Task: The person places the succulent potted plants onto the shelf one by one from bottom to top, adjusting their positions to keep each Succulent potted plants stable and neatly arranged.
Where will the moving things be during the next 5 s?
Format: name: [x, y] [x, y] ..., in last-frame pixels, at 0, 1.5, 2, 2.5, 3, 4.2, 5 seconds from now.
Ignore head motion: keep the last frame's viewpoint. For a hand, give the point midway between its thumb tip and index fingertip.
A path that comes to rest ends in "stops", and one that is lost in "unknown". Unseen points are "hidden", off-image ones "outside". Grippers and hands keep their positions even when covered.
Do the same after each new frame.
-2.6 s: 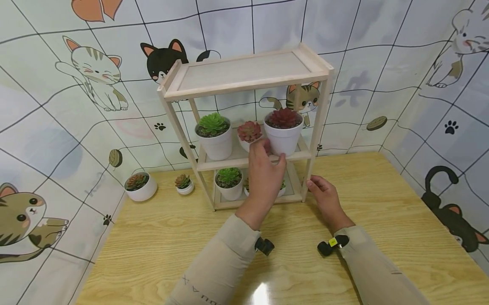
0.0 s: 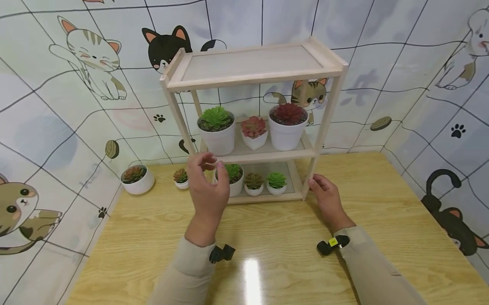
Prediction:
small ribbed white pot with green-orange succulent: [182, 179] [181, 178] [182, 178] [182, 178] [180, 179] [173, 171] [173, 161]
left hand: [217, 159] [180, 175] [185, 177] [187, 179] [185, 180] [177, 171] [175, 162]

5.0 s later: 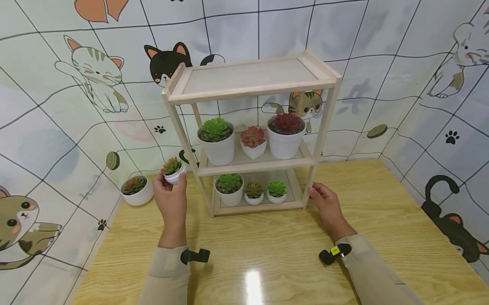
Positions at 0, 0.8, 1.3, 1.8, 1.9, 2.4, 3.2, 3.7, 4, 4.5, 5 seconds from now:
small ribbed white pot with green-orange succulent: [173, 170] [175, 165] [176, 166] [181, 160] [181, 156] [179, 134] [179, 81] [195, 73] [200, 69] [204, 68] [205, 69]
left hand: [176, 171] [175, 167] [177, 168] [183, 161] [184, 158] [181, 135] [185, 85] [201, 77] [204, 73] [207, 70] [207, 71]

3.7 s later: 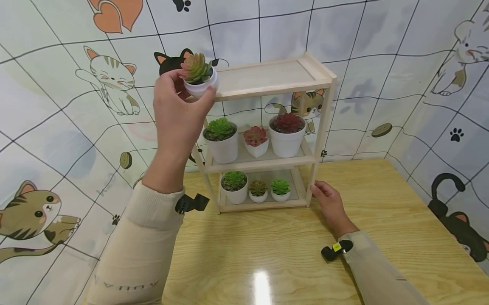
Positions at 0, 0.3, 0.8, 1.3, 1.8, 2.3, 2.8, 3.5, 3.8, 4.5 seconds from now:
small ribbed white pot with green-orange succulent: [200, 77] [205, 73] [209, 72] stops
left hand: [204, 80] [207, 77] [210, 74] [211, 74] [206, 77] [200, 95] [193, 130] [196, 163] [189, 166] [160, 178]

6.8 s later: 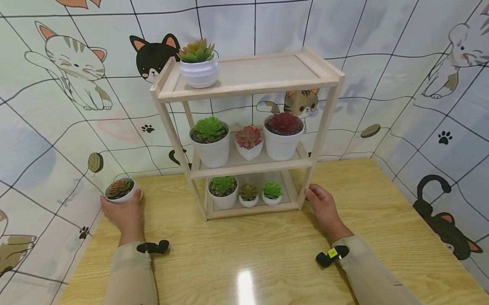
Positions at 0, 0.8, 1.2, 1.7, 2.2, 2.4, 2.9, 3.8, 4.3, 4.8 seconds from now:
round white bowl pot with red-tipped succulent: [122, 191] [124, 191] [126, 192] [129, 190] [133, 188] [133, 186] [136, 179] [149, 172] [154, 173] [154, 174]
left hand: [121, 192] [122, 193] [124, 192] [129, 190] [132, 187] [133, 185] [135, 176] [145, 167] stops

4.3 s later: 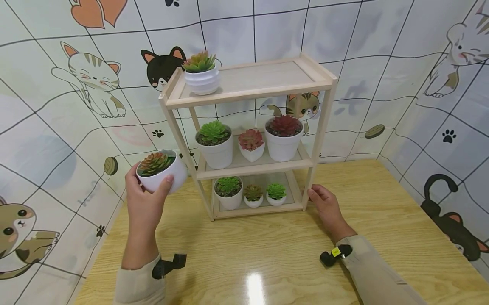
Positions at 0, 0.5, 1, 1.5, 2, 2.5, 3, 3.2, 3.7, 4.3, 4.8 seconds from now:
round white bowl pot with red-tipped succulent: [161, 172] [161, 172] [164, 173] [178, 172] [196, 155] [213, 134] [235, 109] [241, 100] [252, 82] [265, 70] [268, 65]
left hand: [158, 168] [158, 169] [160, 170] [176, 169] [194, 155] [210, 135] [232, 113] [238, 104] [249, 85] [261, 70] [264, 62]

